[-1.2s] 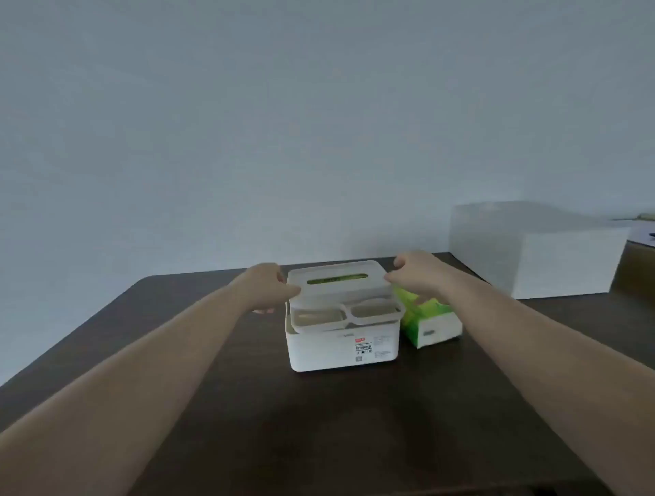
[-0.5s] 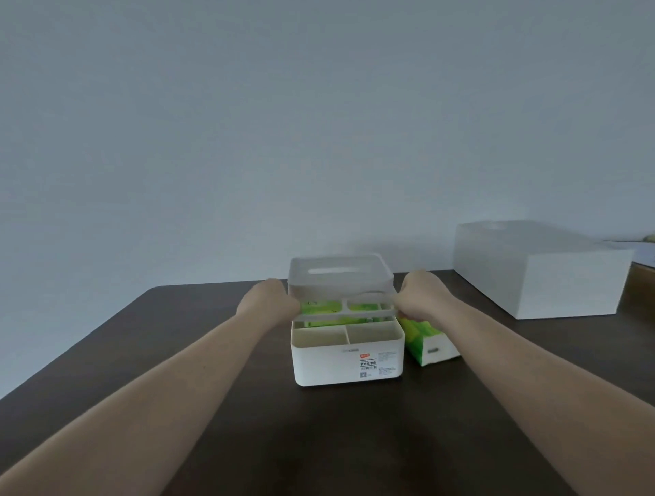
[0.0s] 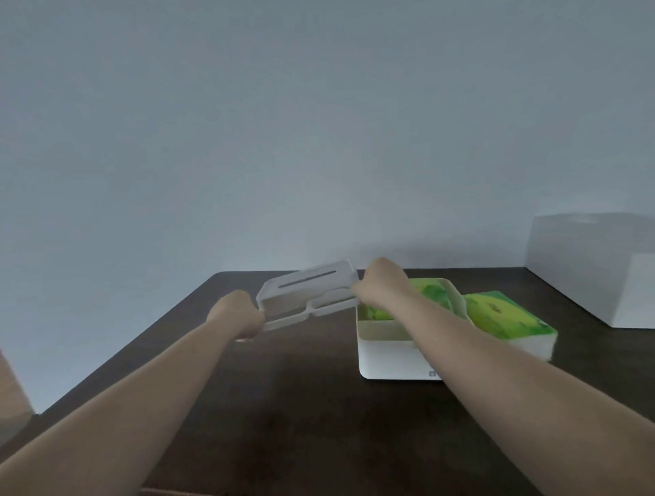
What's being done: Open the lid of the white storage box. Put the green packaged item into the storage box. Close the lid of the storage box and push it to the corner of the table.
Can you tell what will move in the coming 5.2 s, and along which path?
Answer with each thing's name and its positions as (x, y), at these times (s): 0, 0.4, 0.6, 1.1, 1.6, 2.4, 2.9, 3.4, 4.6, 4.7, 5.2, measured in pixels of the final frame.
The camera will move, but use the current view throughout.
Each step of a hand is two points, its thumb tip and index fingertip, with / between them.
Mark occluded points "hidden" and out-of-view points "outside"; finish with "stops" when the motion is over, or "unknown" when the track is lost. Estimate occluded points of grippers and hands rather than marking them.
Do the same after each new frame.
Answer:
white slotted box lid: (309, 291) (289, 326) (288, 328) (315, 330) (315, 330) (315, 330) (315, 330) (315, 330) (287, 355) (288, 355) (283, 316)
flat green tissue pack: (422, 298) (422, 298) (422, 298) (422, 298) (412, 295) (378, 237) (353, 275) (351, 284) stops
full green tissue pack: (509, 323) (509, 323) (509, 323) (509, 323) (495, 325) (468, 250) (411, 285) (405, 297) (413, 297) stops
left hand: (261, 306)/(253, 331) (228, 356)/(231, 367) (239, 350)/(232, 363) (305, 303)/(301, 305) (401, 313)/(385, 282) (341, 250)/(347, 249) (328, 281)/(333, 279) (330, 293)/(332, 285) (242, 349)/(240, 348) (236, 353)/(235, 354) (234, 328)/(245, 323)
right hand: (359, 284)/(369, 292) (342, 318)/(342, 321) (343, 315)/(340, 319) (416, 274)/(420, 291) (467, 329)/(487, 304) (457, 265)/(479, 225) (415, 306)/(393, 268) (414, 311)/(392, 278) (322, 336)/(316, 336) (319, 342)/(320, 336) (332, 300)/(329, 311)

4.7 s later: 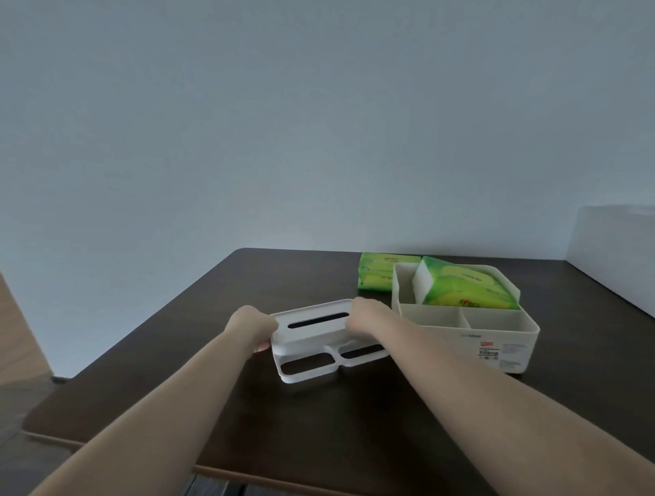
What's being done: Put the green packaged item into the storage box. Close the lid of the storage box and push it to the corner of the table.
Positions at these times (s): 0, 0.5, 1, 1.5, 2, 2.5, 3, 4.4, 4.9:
white slotted box lid: (325, 335) (326, 294) (457, 263) (468, 285) (468, 286) (465, 290) (457, 289) (468, 290) (517, 268)
white storage box: (466, 329) (466, 329) (466, 329) (466, 329) (466, 329) (466, 329) (466, 329) (467, 339) (516, 311)
full green tissue pack: (466, 286) (466, 286) (466, 286) (466, 286) (466, 286) (466, 286) (466, 286) (467, 280) (519, 257)
left hand: (267, 330)/(267, 331) (269, 304)/(281, 299) (385, 257)/(388, 259) (394, 279)/(402, 272) (390, 270)/(397, 287) (392, 273)/(396, 281) (410, 267)/(400, 268) (410, 323)/(416, 328) unknown
right hand: (356, 324)/(355, 318) (374, 281)/(371, 292) (517, 257)/(506, 264) (519, 285)/(530, 289) (532, 290)/(534, 284) (522, 289)/(526, 288) (497, 271)/(489, 275) (527, 327)/(517, 323) (581, 308)/(570, 313)

